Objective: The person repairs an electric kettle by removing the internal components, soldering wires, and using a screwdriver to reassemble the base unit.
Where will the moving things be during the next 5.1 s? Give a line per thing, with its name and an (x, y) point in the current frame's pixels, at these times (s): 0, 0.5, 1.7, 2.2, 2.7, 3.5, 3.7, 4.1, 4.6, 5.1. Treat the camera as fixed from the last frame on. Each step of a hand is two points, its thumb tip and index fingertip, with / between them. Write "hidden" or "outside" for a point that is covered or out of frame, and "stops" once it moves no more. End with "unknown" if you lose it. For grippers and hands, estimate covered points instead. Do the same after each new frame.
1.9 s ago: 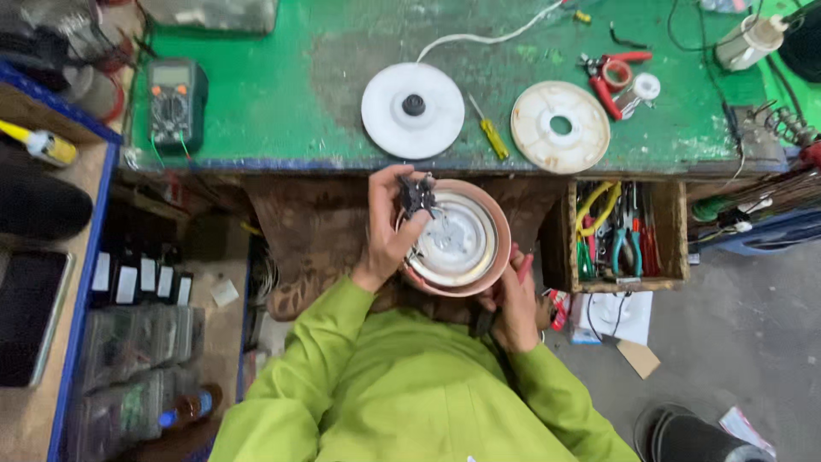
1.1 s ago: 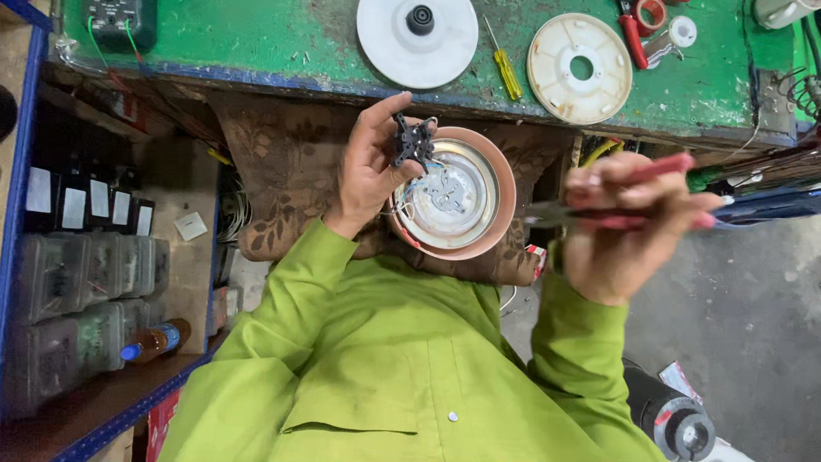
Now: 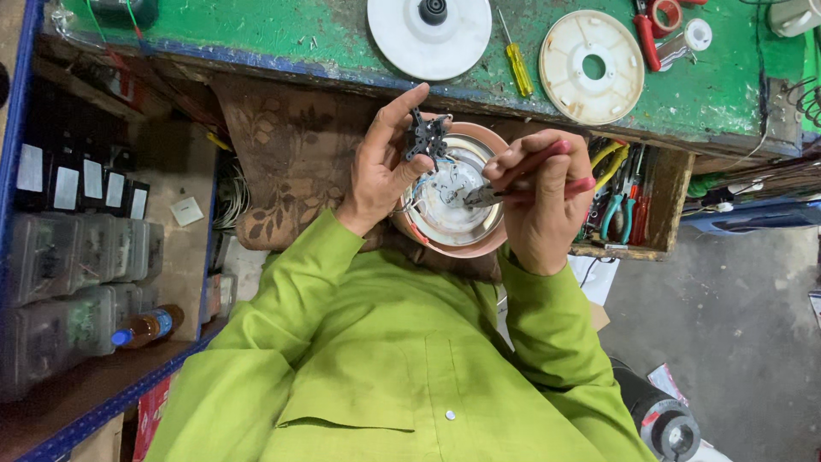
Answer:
pink electric kettle body: (454, 190) (456, 193) (451, 199) (448, 196) (454, 188) (463, 185) (469, 181) (468, 192) (472, 203) (485, 205)
black kettle thermostat connector: (427, 136) (432, 141) (425, 141) (429, 137) (424, 134) (430, 111) (448, 106) (470, 124) (492, 138) (506, 141)
red-handled combination pliers: (526, 182) (530, 186) (502, 165) (506, 158) (520, 159) (505, 267) (495, 275) (540, 284) (586, 227) (553, 222)
left hand: (429, 165)/(420, 88) (438, 168)/(429, 93) (426, 167)/(421, 95) (429, 163)/(424, 92) (422, 156)/(420, 87) (429, 130)/(423, 75) (446, 121)/(441, 70) (471, 143)/(471, 88) (496, 161)/(494, 102) (512, 166)/(509, 105)
right hand: (564, 157)/(533, 142) (562, 161)/(524, 155) (528, 150)/(498, 116) (518, 152)/(489, 156) (590, 131)/(552, 106) (527, 259)/(530, 267) (487, 291)/(512, 278) (544, 301)/(555, 294) (590, 231)/(613, 220) (572, 211)/(593, 203)

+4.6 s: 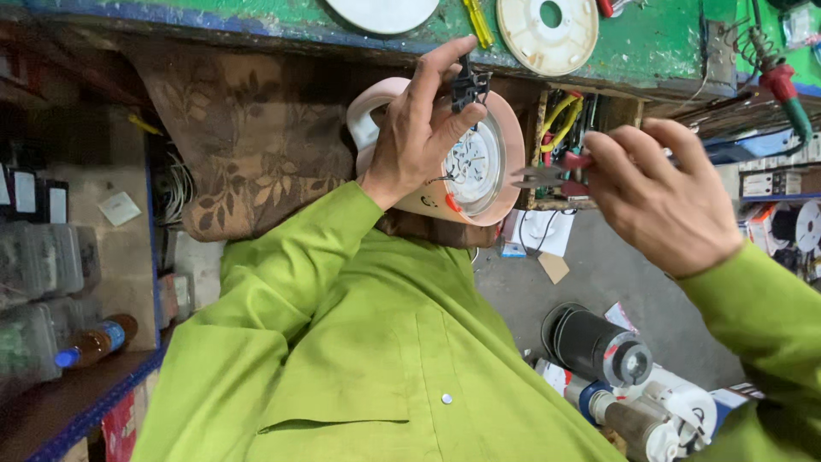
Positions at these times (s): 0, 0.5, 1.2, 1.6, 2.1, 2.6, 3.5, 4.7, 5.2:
pink electric kettle body: (452, 160) (466, 162) (470, 163) (465, 158) (474, 157) (473, 160) (471, 158) (470, 163) (477, 163)
black kettle thermostat connector: (468, 87) (483, 89) (492, 97) (480, 90) (483, 90) (489, 96) (474, 79) (482, 88) (486, 90)
red-handled combination pliers: (564, 176) (534, 173) (534, 190) (558, 179) (536, 176) (534, 184) (542, 163) (518, 164) (519, 170)
left hand: (475, 111)/(467, 47) (492, 116)/(482, 49) (502, 123)/(494, 57) (493, 118)/(480, 50) (493, 118)/(482, 51) (499, 123)/(488, 56) (474, 101)/(473, 36) (486, 113)/(488, 46) (489, 114)/(492, 48)
right hand: (569, 179)/(591, 166) (552, 159)/(572, 150) (543, 198)/(571, 198) (568, 202)/(579, 178) (538, 187)/(566, 165) (537, 193)/(567, 190) (545, 171)/(580, 161) (537, 161)/(551, 147) (520, 179)/(545, 148)

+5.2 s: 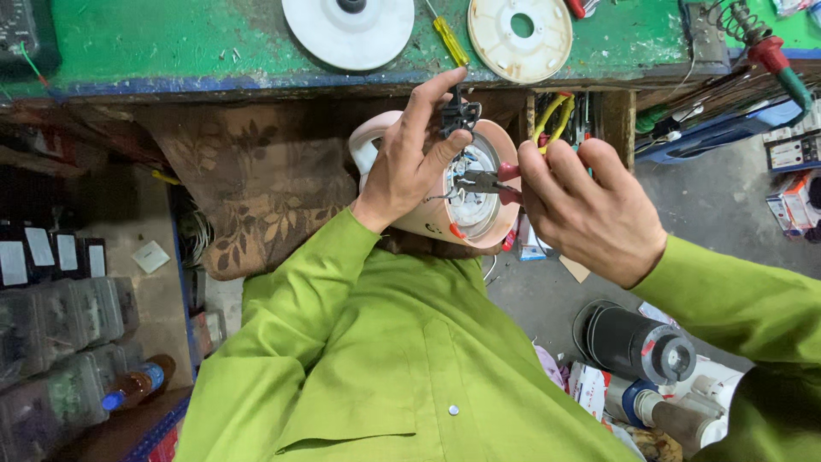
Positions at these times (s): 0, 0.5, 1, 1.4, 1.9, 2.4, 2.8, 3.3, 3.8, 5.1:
pink electric kettle body: (459, 182) (461, 187) (458, 180) (459, 179) (470, 183) (475, 187) (482, 186) (487, 179) (483, 181) (458, 167)
black kettle thermostat connector: (458, 114) (465, 119) (452, 111) (445, 106) (454, 109) (463, 121) (453, 116) (452, 107) (445, 108) (426, 87)
red-handled combination pliers: (500, 184) (504, 187) (522, 178) (507, 179) (508, 178) (507, 189) (553, 179) (602, 172) (556, 164) (556, 164)
teal-handled long-nose pliers: hidden hidden hidden hidden (583, 144) (583, 144) (583, 144) (583, 144) (583, 144) (523, 138)
left hand: (462, 137)/(459, 76) (470, 143)/(466, 82) (458, 131)/(451, 65) (447, 125)/(442, 65) (458, 127)/(453, 69) (465, 137)/(456, 73) (457, 131)/(446, 67) (454, 121)/(442, 60) (448, 120)/(433, 61) (433, 101)/(417, 49)
right hand: (502, 192)/(523, 160) (517, 193)/(531, 186) (545, 183)/(551, 179) (517, 180)/(533, 151) (511, 188)/(521, 157) (538, 187)/(530, 178) (559, 188)/(578, 183) (591, 196)/(592, 195) (551, 168)/(575, 160) (543, 114)/(559, 128)

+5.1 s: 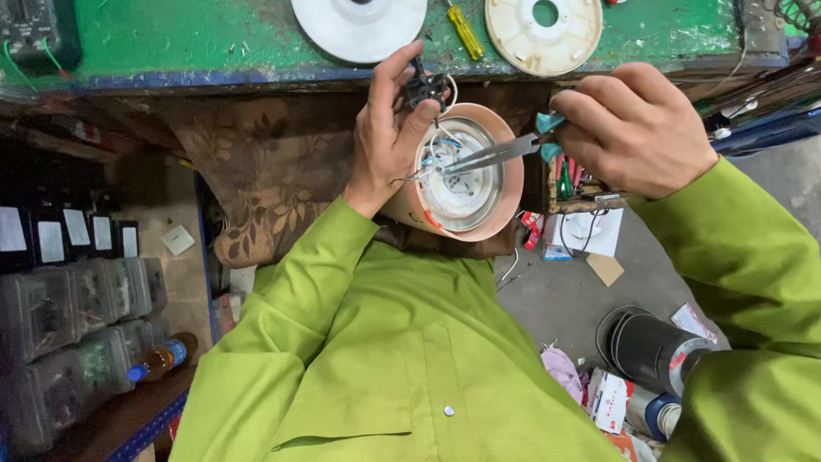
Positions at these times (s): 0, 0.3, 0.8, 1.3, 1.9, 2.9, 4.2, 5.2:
pink electric kettle body: (457, 172) (455, 172) (458, 172) (458, 171) (458, 176) (447, 174) (453, 186) (440, 171)
black kettle thermostat connector: (425, 89) (428, 90) (432, 90) (433, 88) (440, 97) (403, 95) (424, 103) (386, 95)
teal-handled long-nose pliers: (526, 144) (516, 141) (521, 139) (524, 138) (530, 165) (525, 159) (523, 189) (621, 168)
left hand: (430, 104)/(417, 48) (432, 106)/(419, 51) (435, 107)/(422, 51) (437, 107)/(424, 51) (448, 115)/(432, 56) (400, 104)/(381, 48) (428, 118)/(405, 57) (384, 106)/(371, 57)
right hand: (552, 117)/(570, 132) (545, 111)/(564, 128) (549, 112)/(564, 116) (550, 114)/(570, 128) (565, 152)/(576, 165) (560, 137)/(567, 155) (558, 188)/(569, 200) (617, 185)/(637, 183)

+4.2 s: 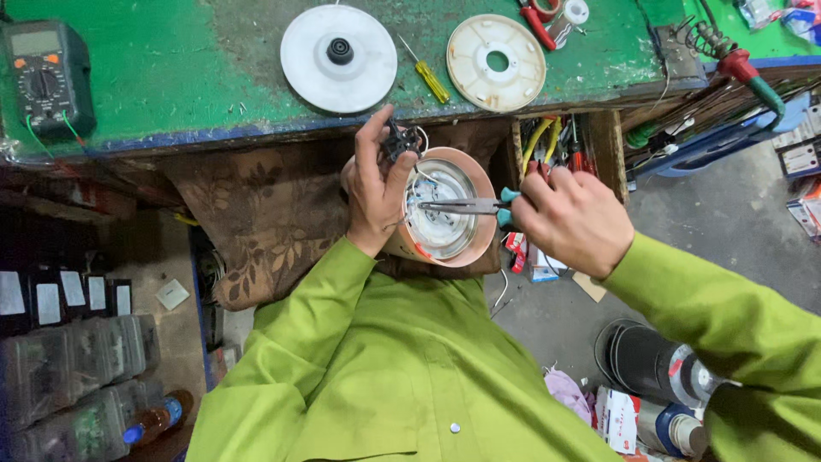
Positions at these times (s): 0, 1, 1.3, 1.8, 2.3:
pink electric kettle body: (434, 208) (421, 196) (420, 183) (402, 177) (388, 184)
black kettle thermostat connector: (402, 141) (368, 137) (358, 128) (351, 113) (343, 112)
teal-handled long-nose pliers: (495, 207) (578, 183) (574, 190) (562, 165) hidden
left hand: (406, 153)/(382, 106) (367, 146)/(353, 108) (344, 143)/(334, 102) (333, 146)/(328, 111) (283, 110)/(278, 82)
right hand: (526, 204)/(537, 213) (579, 199)/(596, 195) (569, 204)/(586, 209) (553, 179)/(571, 170) (476, 79)/(468, 49)

